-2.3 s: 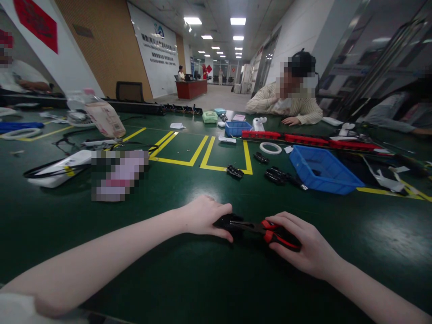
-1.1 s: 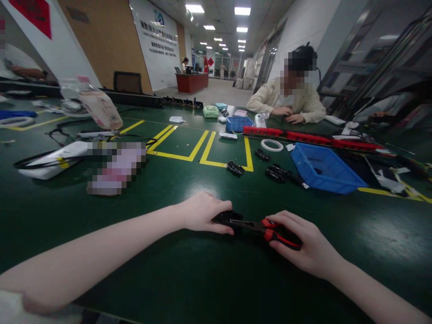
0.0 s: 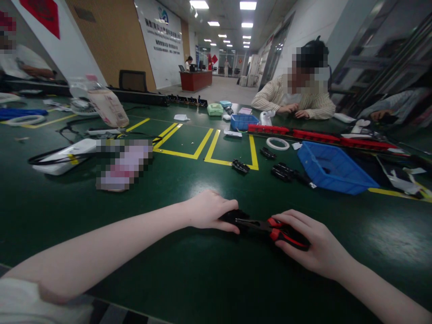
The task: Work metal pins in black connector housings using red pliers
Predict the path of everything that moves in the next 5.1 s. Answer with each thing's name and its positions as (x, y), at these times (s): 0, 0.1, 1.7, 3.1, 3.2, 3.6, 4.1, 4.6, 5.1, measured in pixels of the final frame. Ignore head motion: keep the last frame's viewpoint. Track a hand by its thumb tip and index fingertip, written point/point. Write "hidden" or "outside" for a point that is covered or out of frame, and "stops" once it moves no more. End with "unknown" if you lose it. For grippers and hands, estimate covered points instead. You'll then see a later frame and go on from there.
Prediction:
red-handled needle-nose pliers: (273, 229) (275, 229) (276, 229) (288, 223) (289, 222) (296, 211) (280, 221) (288, 218) (330, 230)
left hand: (237, 234)/(232, 213) (238, 234)/(231, 212) (237, 237)/(230, 217) (240, 234)/(230, 215) (240, 234)/(230, 215) (237, 230)/(231, 213) (244, 227)/(233, 210) (242, 234)/(231, 211) (247, 221)/(237, 206)

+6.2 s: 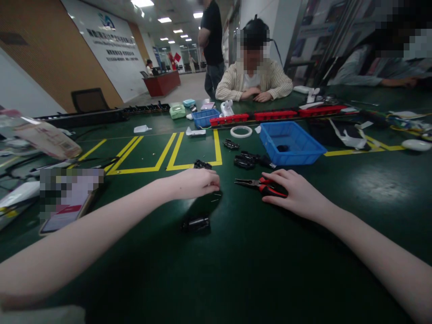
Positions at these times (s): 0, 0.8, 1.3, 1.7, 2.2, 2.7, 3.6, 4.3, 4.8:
red-handled needle-nose pliers: (262, 184) (266, 208) (248, 204) (240, 212) (236, 216) (235, 212) (232, 217) (231, 220) (229, 220)
black connector housing: (196, 224) (191, 233) (203, 234) (202, 236) (202, 236) (204, 235) (204, 241) (199, 246) (198, 247)
left hand: (217, 188)/(216, 189) (190, 240)/(207, 222) (202, 247)/(205, 234) (215, 247)/(214, 226) (212, 239)/(210, 228) (209, 237)/(207, 230) (210, 240)/(206, 235) (215, 264)/(205, 239) (214, 261)/(197, 243)
right hand: (263, 197)/(261, 176) (273, 202)/(257, 198) (249, 202)/(238, 198) (235, 206)/(230, 202) (232, 208)/(229, 208) (227, 224)/(231, 206) (229, 207)/(232, 212) (228, 209)/(232, 213) (225, 210)/(231, 213)

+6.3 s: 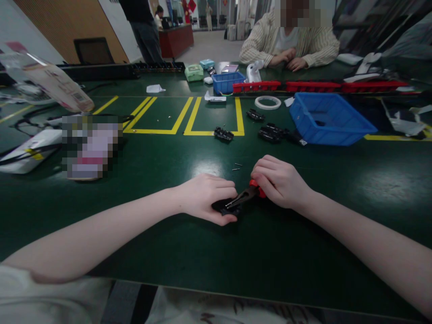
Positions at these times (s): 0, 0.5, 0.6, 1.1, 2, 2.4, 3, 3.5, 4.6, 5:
red-handled needle-nose pliers: (253, 190) (253, 192) (253, 193) (254, 191) (254, 191) (254, 190) (263, 176) (266, 175) (275, 187) (273, 189)
black connector housing: (226, 208) (225, 210) (225, 210) (226, 207) (225, 208) (226, 207) (225, 203) (222, 191) (226, 193) (227, 193)
left hand: (235, 219)/(227, 206) (234, 223)/(224, 208) (235, 223)/(224, 208) (236, 223)/(220, 205) (235, 219)/(222, 206) (235, 220)/(224, 207) (238, 222)/(232, 205) (234, 198)/(233, 200) (239, 211)/(230, 191) (239, 210)/(229, 191)
right hand: (253, 175)/(255, 187) (252, 179)/(255, 189) (252, 179)/(255, 189) (255, 178)/(255, 186) (254, 175)/(255, 186) (255, 174)/(256, 186) (265, 159)/(263, 173) (264, 163)/(265, 169) (280, 199)/(278, 178) (278, 202)/(278, 180)

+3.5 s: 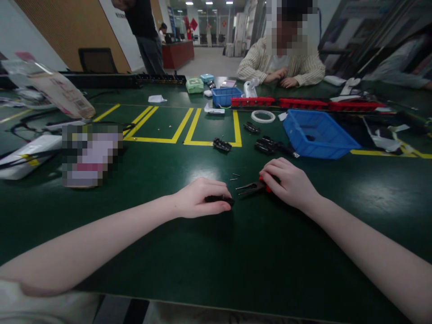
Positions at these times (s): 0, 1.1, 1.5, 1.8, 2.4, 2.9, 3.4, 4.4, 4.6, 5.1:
red-handled needle-nose pliers: (262, 185) (270, 198) (269, 200) (266, 202) (264, 200) (263, 201) (263, 198) stops
left hand: (232, 208)/(230, 210) (237, 221)/(228, 201) (237, 220)/(227, 201) (236, 220)/(227, 201) (234, 209)/(228, 199) (235, 215)/(222, 204) (232, 214)/(229, 198) (232, 205)/(232, 194) (234, 206)/(224, 194) (233, 208)/(223, 197)
right hand: (260, 174)/(261, 180) (275, 210)/(273, 189) (273, 212)/(273, 191) (271, 214)/(271, 194) (267, 212)/(268, 194) (271, 208)/(268, 191) (279, 200)/(266, 187) (276, 200)/(269, 186) (274, 202)/(269, 187) (266, 209)/(267, 187)

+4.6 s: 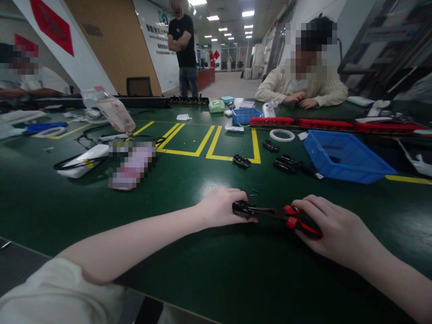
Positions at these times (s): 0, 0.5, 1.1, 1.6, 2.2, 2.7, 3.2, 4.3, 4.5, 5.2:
left hand: (255, 223)/(244, 209) (253, 225)/(243, 213) (253, 226)/(241, 214) (253, 224)/(239, 212) (245, 217)/(239, 213) (247, 222)/(239, 218) (254, 230)/(234, 220) (246, 222)/(239, 218) (244, 220)/(239, 216) (253, 222)/(242, 218)
right hand: (298, 224)/(291, 207) (289, 230)/(289, 207) (290, 229)/(292, 207) (290, 228)/(294, 205) (289, 228)/(293, 205) (285, 230)/(284, 213) (285, 230)/(285, 214) (286, 230)/(285, 213) (286, 228)/(287, 212) (289, 230)/(290, 211)

